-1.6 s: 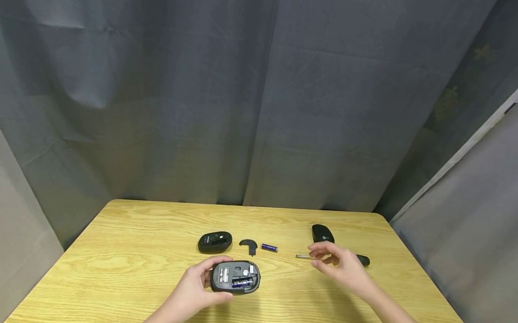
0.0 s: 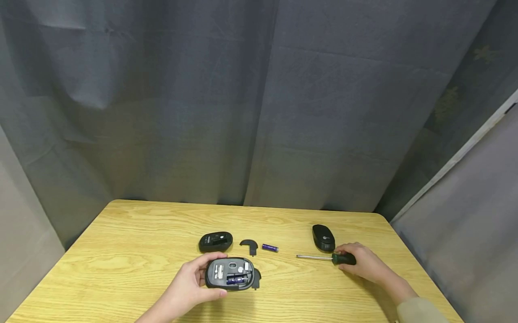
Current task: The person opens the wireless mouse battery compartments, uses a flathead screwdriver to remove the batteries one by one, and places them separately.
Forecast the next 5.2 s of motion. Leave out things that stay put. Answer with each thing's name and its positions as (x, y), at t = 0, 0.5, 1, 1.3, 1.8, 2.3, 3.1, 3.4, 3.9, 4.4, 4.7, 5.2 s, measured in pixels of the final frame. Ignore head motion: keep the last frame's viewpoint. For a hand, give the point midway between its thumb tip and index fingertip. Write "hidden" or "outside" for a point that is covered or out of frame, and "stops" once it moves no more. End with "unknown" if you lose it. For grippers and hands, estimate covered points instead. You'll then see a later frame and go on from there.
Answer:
green-handled flathead screwdriver: (334, 258) (334, 258) (333, 255) (331, 251) (329, 246) (326, 243) (310, 255) (307, 262) (301, 264) stops
right hand: (341, 257) (341, 256) (339, 254) (338, 251) (338, 245) (336, 244) (319, 255) (315, 261) (311, 263) (308, 265) stops

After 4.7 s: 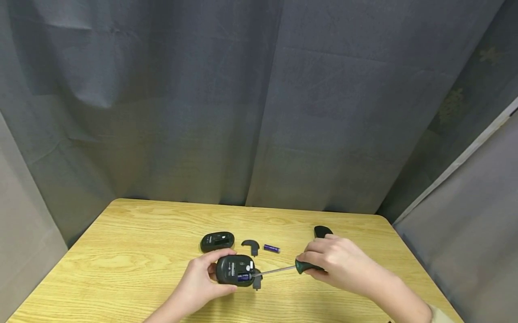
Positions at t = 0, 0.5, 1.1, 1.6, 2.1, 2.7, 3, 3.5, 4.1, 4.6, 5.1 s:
green-handled flathead screwdriver: (299, 266) (300, 267) (299, 270) (296, 272) (290, 274) (300, 266) (307, 260) (321, 256) (328, 260) stops
blue AA battery: (244, 277) (244, 277) (241, 273) (240, 272) (245, 276) (240, 271) (239, 270) (235, 270) stops
left hand: (245, 268) (244, 267) (241, 264) (240, 263) (244, 266) (241, 262) (240, 262) (235, 262) stops
right hand: (308, 265) (309, 265) (310, 266) (306, 270) (300, 271) (307, 263) (315, 258) (328, 253) (335, 257) stops

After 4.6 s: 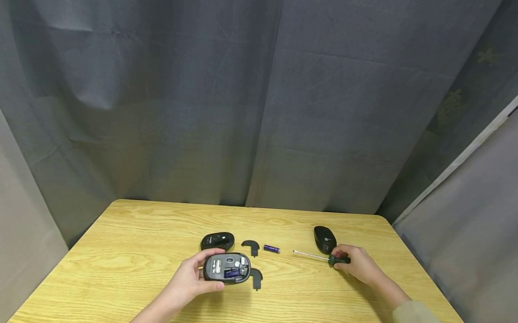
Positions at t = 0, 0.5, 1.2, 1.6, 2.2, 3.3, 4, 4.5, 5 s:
black wireless mouse: (227, 268) (227, 269) (230, 268) (233, 268) (236, 268) (242, 272) (241, 270) (236, 270) (226, 266)
blue AA battery: (233, 273) (234, 273) (236, 272) (239, 271) (242, 271) (250, 276) (253, 273) (262, 269) (272, 263)
left hand: (234, 264) (234, 264) (236, 264) (239, 263) (242, 263) (248, 266) (247, 264) (242, 264) (232, 264)
right hand: (338, 258) (337, 254) (324, 245) (313, 245) (288, 257) (263, 273) (269, 269) (279, 266) (288, 262)

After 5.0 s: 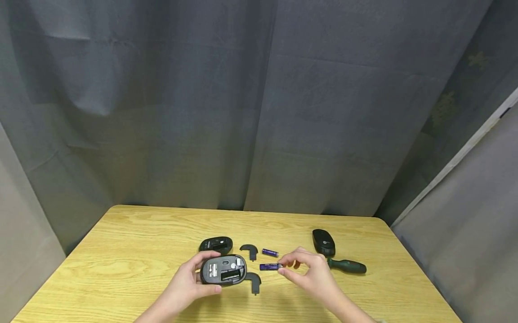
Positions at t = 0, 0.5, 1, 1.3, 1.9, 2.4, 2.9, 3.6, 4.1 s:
black wireless mouse: (223, 270) (212, 271) (209, 274) stops
blue AA battery: (270, 266) (276, 271) (279, 276) stops
left hand: (230, 268) (219, 269) (217, 272) (218, 272) (219, 271) (217, 272) (214, 270) (224, 252) (248, 236)
right hand: (286, 265) (290, 268) (293, 272) (292, 272) (292, 277) (292, 277) (292, 276) (305, 261) (319, 244)

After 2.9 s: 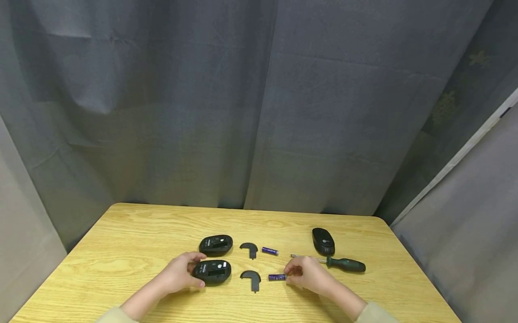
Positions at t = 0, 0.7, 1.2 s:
left hand: (214, 268) (224, 250) (248, 234)
right hand: (292, 275) (304, 260) (319, 243)

